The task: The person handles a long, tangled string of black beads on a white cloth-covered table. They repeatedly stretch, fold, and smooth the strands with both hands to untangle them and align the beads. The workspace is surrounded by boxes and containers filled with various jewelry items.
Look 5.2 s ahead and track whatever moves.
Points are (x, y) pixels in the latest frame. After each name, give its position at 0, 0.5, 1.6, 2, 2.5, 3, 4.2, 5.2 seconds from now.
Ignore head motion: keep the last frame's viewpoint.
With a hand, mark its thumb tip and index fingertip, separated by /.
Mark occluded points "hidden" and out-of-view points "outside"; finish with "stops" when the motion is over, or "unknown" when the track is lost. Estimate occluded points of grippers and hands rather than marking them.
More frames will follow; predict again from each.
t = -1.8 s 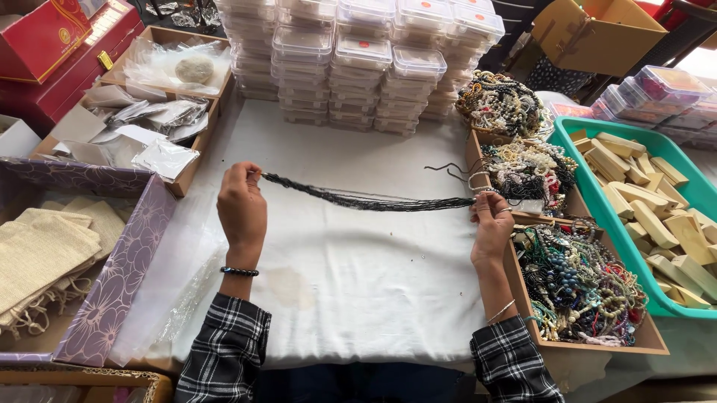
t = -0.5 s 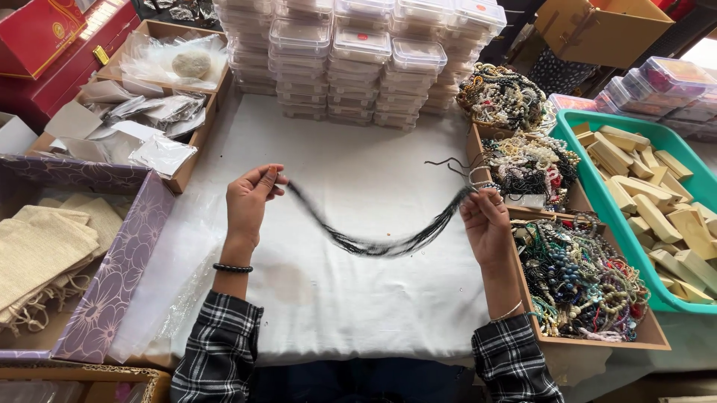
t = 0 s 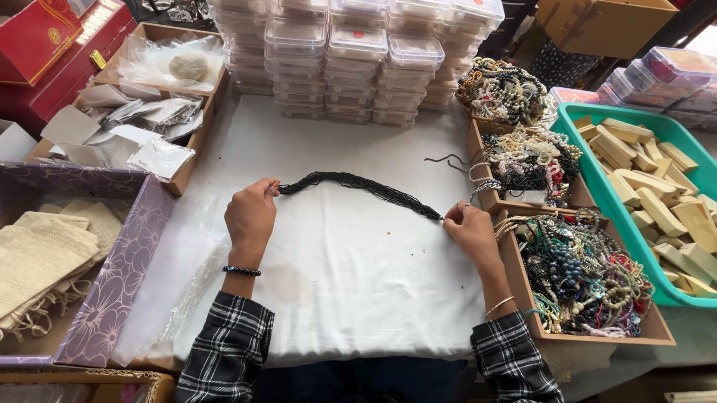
black multi-strand bead necklace: (358, 182) (355, 181) (364, 279) (363, 285) (397, 249) (394, 208) (400, 215) (357, 245)
left hand: (275, 184)/(277, 181) (275, 197)/(269, 188) (367, 239)/(363, 208) (393, 268)/(395, 260) (387, 261)/(388, 270) (334, 212)/(340, 204) (315, 196)/(307, 196) (277, 178)/(275, 182)
right hand: (446, 221)/(449, 217) (439, 222)/(439, 214) (423, 222)/(419, 241) (441, 224)/(430, 232) (493, 192)/(496, 192) (511, 194)/(507, 199) (513, 192)/(503, 198) (450, 237)/(446, 246)

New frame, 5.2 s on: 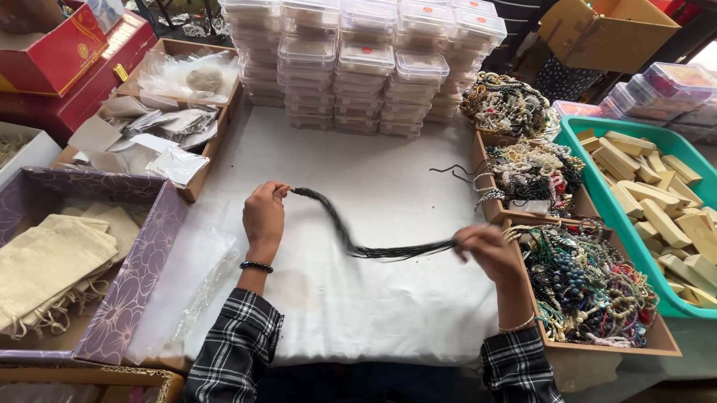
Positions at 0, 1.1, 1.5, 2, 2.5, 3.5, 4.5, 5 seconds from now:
black multi-strand bead necklace: (363, 251) (364, 176) (365, 213) (387, 310) (374, 243) (374, 175) (377, 183) (385, 293)
left hand: (286, 185)/(284, 189) (272, 185)/(274, 189) (276, 191)/(275, 197) (276, 205)/(282, 218) (295, 185)/(302, 201) (341, 227)/(327, 231) (342, 227)/(325, 235) (325, 251)/(316, 265)
right hand: (455, 243)/(450, 252) (466, 210)/(458, 202) (459, 215)/(461, 231) (493, 235)/(489, 250) (460, 205)/(454, 219) (427, 232)/(432, 238) (425, 228)/(430, 237) (462, 261)/(466, 267)

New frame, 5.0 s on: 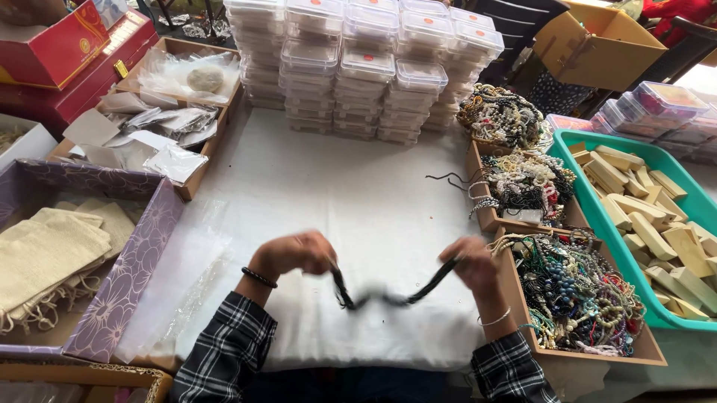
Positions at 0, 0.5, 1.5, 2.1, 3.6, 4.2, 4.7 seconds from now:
black multi-strand bead necklace: (381, 297) (376, 185) (383, 219) (380, 265) (421, 313) (384, 219) (376, 219)
left hand: (323, 253)/(313, 267) (351, 236)/(334, 245) (342, 255)/(330, 271) (292, 185)/(283, 206) (342, 220)/(338, 241) (301, 191)/(295, 214) (284, 188)/(282, 208)
right hand: (457, 268)/(461, 274) (415, 242)/(421, 249) (449, 241)/(462, 257) (492, 215)/(495, 232) (513, 229)/(505, 248) (476, 221)/(470, 238) (482, 219)/(474, 230)

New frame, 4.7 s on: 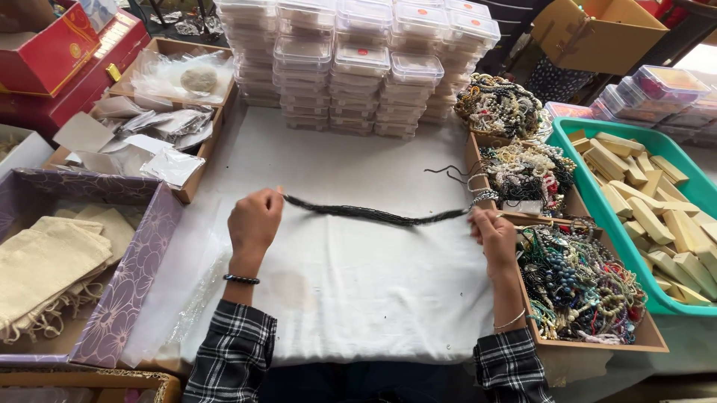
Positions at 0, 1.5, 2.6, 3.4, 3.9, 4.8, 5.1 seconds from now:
black multi-strand bead necklace: (374, 215) (366, 221) (393, 242) (369, 247) (390, 242) (374, 249) (373, 245)
left hand: (280, 187)/(279, 207) (255, 179)/(262, 198) (340, 222)/(343, 202) (359, 232)/(360, 194) (375, 254)/(381, 256) (347, 221)/(349, 225) (345, 218)/(355, 213)
right hand: (483, 211)/(474, 222) (481, 217)/(480, 228) (462, 219)/(459, 192) (367, 232)/(359, 223) (397, 206)/(394, 201) (372, 225)/(360, 227) (356, 252)/(350, 255)

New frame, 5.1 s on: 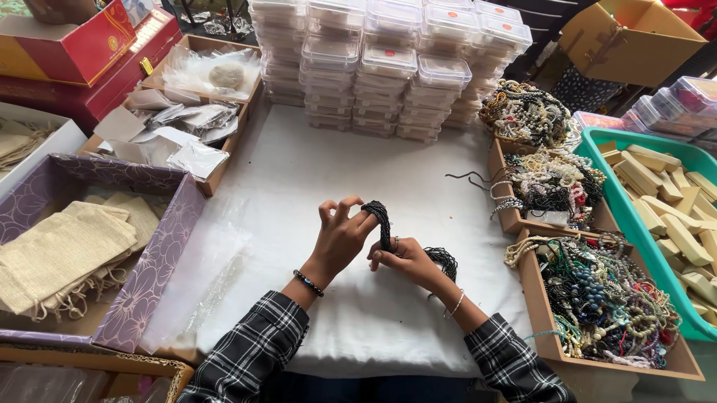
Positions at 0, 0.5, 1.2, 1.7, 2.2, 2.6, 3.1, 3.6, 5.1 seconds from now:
black multi-strand bead necklace: (394, 249) (409, 238) (397, 246) (400, 234) (418, 224) (427, 222) (372, 273) (383, 274) (385, 210)
left hand: (367, 220)/(378, 216) (377, 216)/(377, 201) (373, 212)/(387, 209) (374, 225)/(383, 196) (353, 212)/(381, 193) (361, 218)/(368, 190) (360, 198)/(374, 210) (391, 224)/(397, 234) (317, 180)/(302, 214)
right hand: (377, 255)/(370, 257) (415, 236)/(396, 251) (388, 234)/(381, 242) (398, 237)/(394, 249) (427, 223)/(412, 235) (448, 209)/(415, 202) (382, 253)/(378, 255) (400, 232)/(406, 228) (486, 191)/(484, 201)

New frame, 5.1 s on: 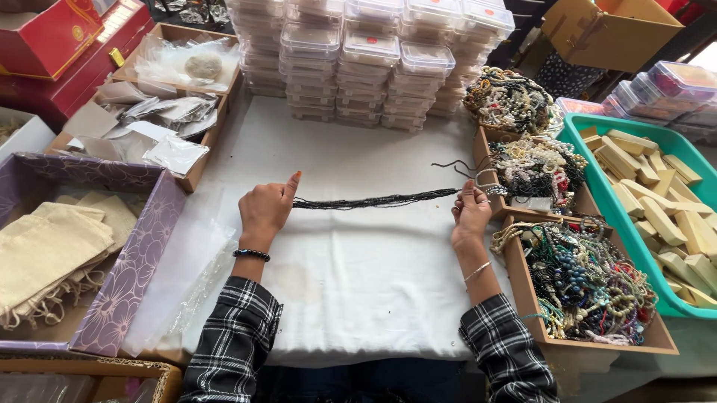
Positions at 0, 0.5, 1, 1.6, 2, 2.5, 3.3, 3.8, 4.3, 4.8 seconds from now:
left hand: (299, 174)/(285, 209) (279, 173)/(276, 199) (276, 175)/(270, 176) (352, 229)/(353, 214) (358, 235)/(363, 207) (360, 237)/(367, 216) (279, 204)/(279, 193) (258, 193)/(262, 188) (254, 185)/(259, 180) (292, 191)/(299, 181)
right hand: (471, 181)/(468, 191) (471, 182)/(468, 191) (464, 185)/(466, 187) (387, 226)/(386, 205) (385, 229)/(387, 219) (385, 227)/(388, 219) (446, 210)/(446, 201) (460, 191)/(457, 209) (457, 189)/(462, 212) (449, 199)/(463, 199)

